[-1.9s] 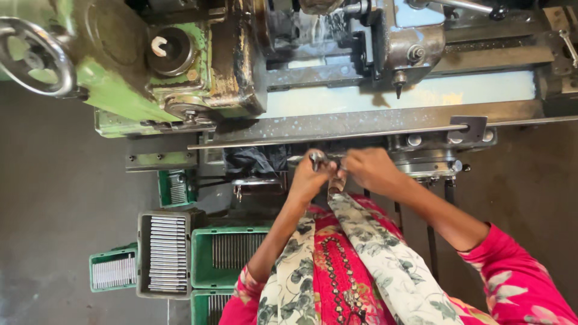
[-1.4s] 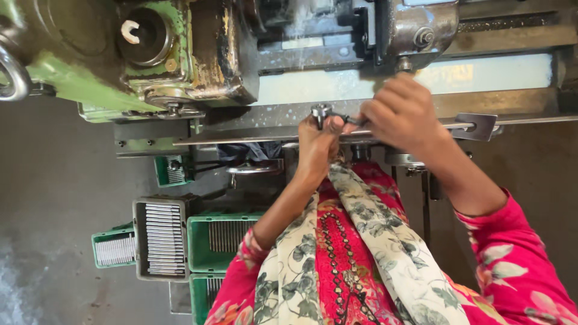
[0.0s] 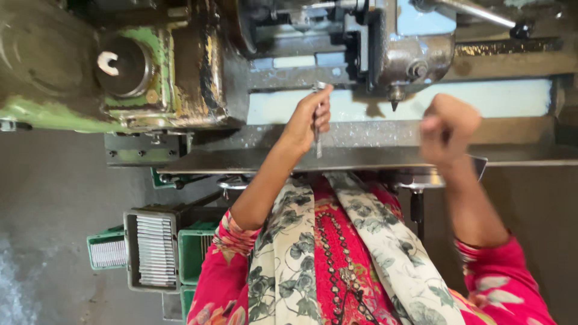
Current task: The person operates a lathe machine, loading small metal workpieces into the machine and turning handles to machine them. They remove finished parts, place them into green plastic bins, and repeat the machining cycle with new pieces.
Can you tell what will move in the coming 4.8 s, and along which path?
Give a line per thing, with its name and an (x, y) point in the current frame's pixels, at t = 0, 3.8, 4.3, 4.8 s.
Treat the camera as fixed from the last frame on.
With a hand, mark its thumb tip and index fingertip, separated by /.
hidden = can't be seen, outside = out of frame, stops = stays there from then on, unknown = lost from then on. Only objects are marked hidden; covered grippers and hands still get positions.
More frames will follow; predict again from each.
steel rod: (318, 5) hidden hidden (280, 54)

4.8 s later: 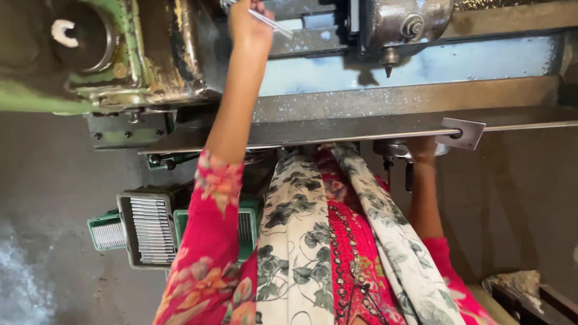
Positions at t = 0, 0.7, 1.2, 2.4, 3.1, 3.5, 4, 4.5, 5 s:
steel rod: (263, 19) (205, 178) (230, 164) (235, 191) hidden hidden hidden hidden hidden
metal drive dog clamp: (229, 4) (205, 177) (230, 164) hidden (360, 165) (358, 159) (370, 152) (364, 161) (304, 159)
small black key wrench: hidden hidden (255, 155) (304, 161) (375, 164) (375, 157) (385, 147) (380, 157) (323, 155)
feed handwheel with black handle: (411, 148) (420, 130) stops
left hand: outside (214, 168)/(213, 169) (240, 148)/(241, 163) (241, 184)/(236, 185) (256, 220)/(251, 204) (242, 261)/(223, 258) (239, 261)/(225, 252) unknown
right hand: (403, 121)/(406, 117) (298, 150)/(299, 155) (261, 146)/(254, 157) (298, 162)/(300, 159) (370, 166)/(372, 163) (370, 160)/(369, 157) (382, 151)/(381, 148) (376, 160)/(376, 157) (316, 157)/(321, 154)

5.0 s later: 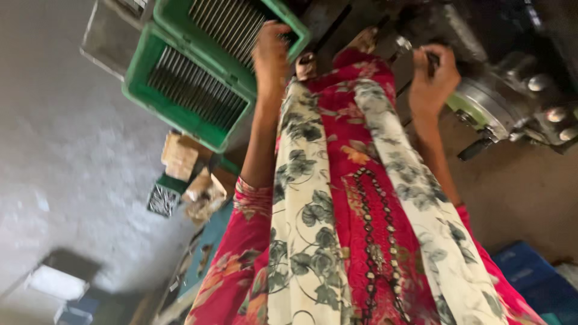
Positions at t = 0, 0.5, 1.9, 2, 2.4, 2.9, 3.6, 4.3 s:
steel rod: (280, 36) (391, 39) (454, 32) outside (402, 35) outside outside outside
metal drive dog clamp: (404, 43) (402, 28) outside outside outside outside outside outside
small black key wrench: (428, 58) (424, 56) (437, 62) (464, 54) (489, 13) outside outside outside
left hand: (269, 37)/(280, 35) (391, 23)/(410, 38) (455, 44)/(450, 31) outside outside outside outside outside
right hand: (421, 53)/(426, 55) (418, 48)/(428, 47) (449, 53)/(436, 63) (461, 44)/(454, 44) (477, 24)/(499, 7) (574, 35)/outside outside outside

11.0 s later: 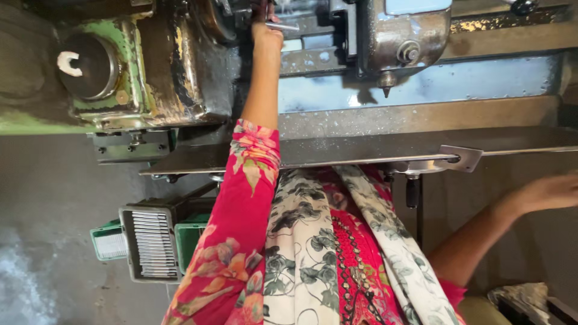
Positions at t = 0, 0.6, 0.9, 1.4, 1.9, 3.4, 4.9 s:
steel rod: (278, 26) (174, 143) (186, 225) (233, 185) (235, 202) (251, 239) hidden
metal drive dog clamp: (259, 20) (146, 122) (172, 218) (233, 184) (235, 202) (325, 164) (358, 196)
small black key wrench: hidden hidden hidden (260, 182) (268, 188) (345, 167) (373, 195)
feed handwheel with black handle: (417, 166) (413, 158) (413, 153) stops
left hand: outside (173, 120)/(159, 120) (179, 203)/(179, 204) (244, 170)/(241, 184) (244, 187)/(242, 202) (232, 223)/(249, 218) (242, 290)/(225, 279)

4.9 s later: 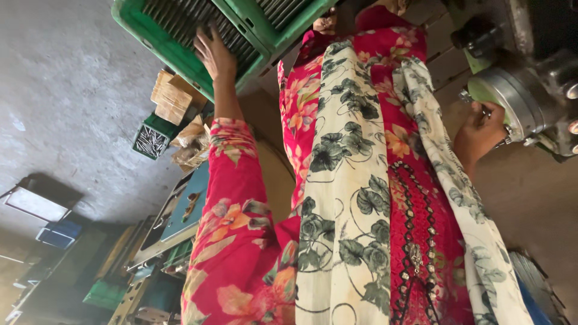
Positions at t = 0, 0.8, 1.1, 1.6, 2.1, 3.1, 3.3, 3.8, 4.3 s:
steel rod: hidden (205, 14) outside (399, 36) (401, 38) (407, 41) (406, 45) outside outside
metal drive dog clamp: (465, 96) (457, 89) (440, 32) outside (451, 0) (444, 4) (448, 19) outside outside
small black key wrench: (484, 110) (476, 104) (464, 49) (471, 31) (470, 36) (470, 47) (473, 61) outside outside
left hand: (221, 48)/(209, 11) (206, 4)/outside outside outside (433, 85)/(453, 78) (456, 20)/(455, 5) (456, 47)/(456, 29) (556, 17)/(529, 25) outside
right hand: (478, 104)/(483, 105) (467, 95)/(474, 95) (458, 42)/(465, 41) (462, 24)/(477, 20) (429, 58)/(416, 78) (460, 54)/(481, 44) (453, 72)/(477, 62) outside outside

